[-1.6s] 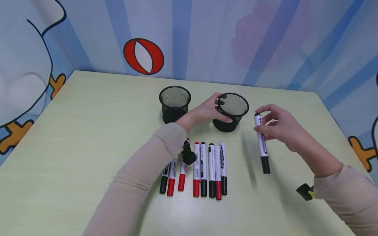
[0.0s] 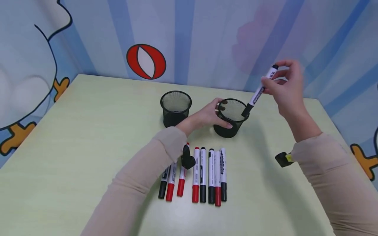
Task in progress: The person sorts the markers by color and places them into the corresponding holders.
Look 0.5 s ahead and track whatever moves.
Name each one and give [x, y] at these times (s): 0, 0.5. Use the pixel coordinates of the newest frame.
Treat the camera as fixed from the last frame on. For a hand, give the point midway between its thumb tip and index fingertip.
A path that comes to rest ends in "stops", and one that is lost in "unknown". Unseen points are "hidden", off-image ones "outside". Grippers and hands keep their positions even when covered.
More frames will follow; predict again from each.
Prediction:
white marker with black cap and black end: [260, 91] [242, 96]
right hand: [261, 75] [243, 84]

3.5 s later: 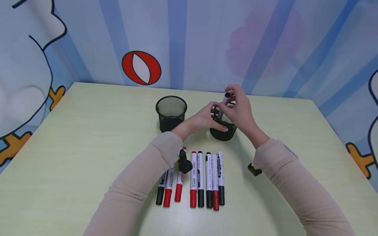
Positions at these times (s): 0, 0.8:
right hand: [219, 99] [231, 88]

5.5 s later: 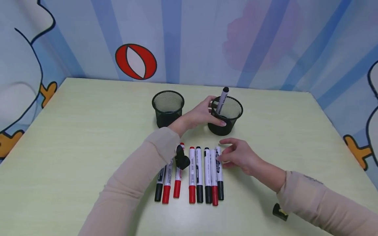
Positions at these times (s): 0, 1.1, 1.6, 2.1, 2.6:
white marker with black cap and bold lettering: [220, 173] [220, 173] [223, 172] [224, 172] [227, 168]

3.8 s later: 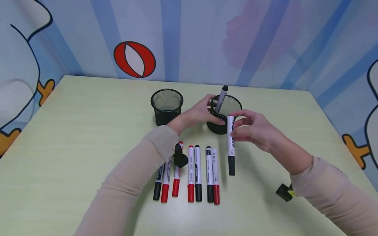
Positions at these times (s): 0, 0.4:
white marker with black cap and bold lettering: [231, 146] [236, 131]
right hand: [226, 124] [231, 111]

